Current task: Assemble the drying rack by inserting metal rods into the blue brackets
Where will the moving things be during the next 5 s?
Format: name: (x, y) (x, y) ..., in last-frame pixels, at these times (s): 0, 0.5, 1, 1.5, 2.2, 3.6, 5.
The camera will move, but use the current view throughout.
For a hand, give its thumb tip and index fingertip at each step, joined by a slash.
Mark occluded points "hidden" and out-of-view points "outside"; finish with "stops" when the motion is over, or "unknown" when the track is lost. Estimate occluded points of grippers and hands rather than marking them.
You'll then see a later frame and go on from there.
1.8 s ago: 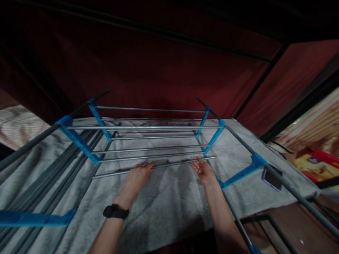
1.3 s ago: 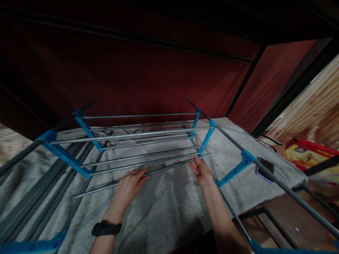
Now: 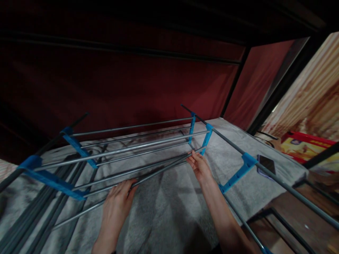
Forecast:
grey metal rod: (146, 179) (147, 178) (148, 178) (149, 177) (149, 176) (156, 173) (156, 173)
left hand: (136, 187)/(136, 183) (138, 187)/(138, 183) (139, 187)/(139, 182) (140, 186)/(140, 181) (139, 186)/(139, 181) (132, 190)/(137, 184) (130, 192)/(138, 179)

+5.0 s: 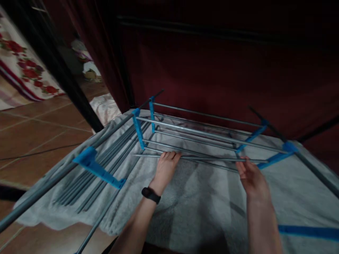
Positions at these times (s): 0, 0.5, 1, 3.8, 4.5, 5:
grey metal rod: (197, 159) (191, 156) (189, 157) (204, 147) (198, 148) (196, 146)
left hand: (173, 161)/(181, 155) (173, 158)/(179, 154) (173, 158)/(179, 154) (186, 148)/(191, 142) (166, 143)/(170, 133) (137, 132)/(139, 135)
right hand: (245, 161)/(250, 164) (246, 158)/(251, 161) (247, 157)/(252, 162) (250, 166)/(272, 159) (227, 159)/(223, 149) (226, 158)/(225, 149)

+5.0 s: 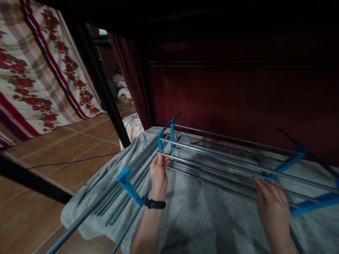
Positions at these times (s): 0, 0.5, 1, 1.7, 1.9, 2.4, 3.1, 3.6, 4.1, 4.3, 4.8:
grey metal rod: (220, 171) (212, 171) (204, 168) (201, 166) (201, 166) (200, 166) (200, 167) (203, 168) stops
drying rack with blue brackets: (220, 161) (220, 161) (220, 161) (214, 160) (213, 160) stops
left hand: (163, 153)/(163, 154) (165, 153)/(164, 155) (166, 156)/(165, 154) (165, 154)/(161, 148) stops
right hand: (257, 189)/(254, 177) (193, 166)/(187, 158) (160, 151)/(162, 149) (162, 149)/(163, 152) (160, 149)/(163, 150) (159, 148)/(162, 150) (160, 147)/(162, 149) (164, 150)/(162, 151) stops

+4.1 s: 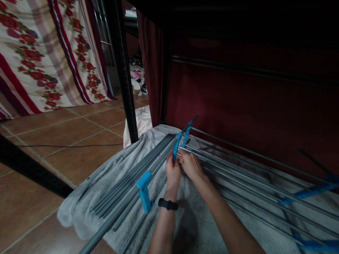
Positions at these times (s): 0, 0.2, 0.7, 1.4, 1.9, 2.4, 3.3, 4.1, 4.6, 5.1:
shiny metal crossbar rod: (242, 173) (242, 173) (242, 173) (242, 173) (242, 173) (243, 172) (246, 161) (245, 169) stops
left hand: (177, 160)/(177, 150) (178, 160)/(177, 150) (178, 157)/(178, 151) (178, 158)/(178, 150) (178, 158)/(178, 150) (179, 158)/(177, 150) (179, 153)/(177, 149) stops
right hand: (180, 156)/(177, 155) (180, 157)/(177, 155) (180, 155)/(177, 153) (180, 156)/(179, 151) (181, 156)/(180, 150) (197, 156)/(195, 150) (201, 141)/(197, 135) (194, 146)/(188, 142) (181, 142)/(183, 142) (182, 146)/(182, 147)

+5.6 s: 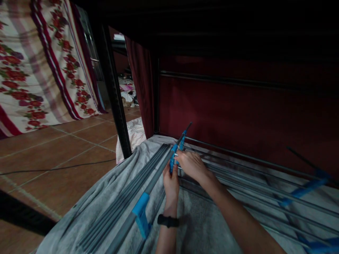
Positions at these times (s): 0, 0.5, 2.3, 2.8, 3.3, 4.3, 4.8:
drying rack with blue brackets: (232, 186) (234, 186) (240, 183) (239, 185) (250, 180) (240, 172) (239, 172)
shiny metal crossbar rod: (241, 179) (243, 180) (257, 170) stops
right hand: (176, 158)/(177, 158) (188, 161)/(186, 162) (322, 253)/(329, 242) (323, 243)/(329, 227) (326, 236)/outside (309, 229)/(322, 222) (306, 226)/(320, 220)

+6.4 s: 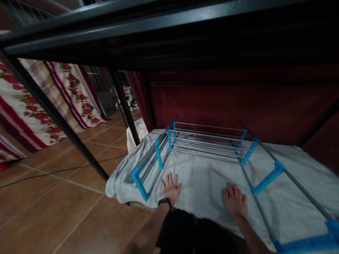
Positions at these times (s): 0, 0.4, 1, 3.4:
right hand: (227, 192)/(229, 184) (227, 195)/(226, 187) (227, 193)/(225, 186) (222, 184)/(217, 181)

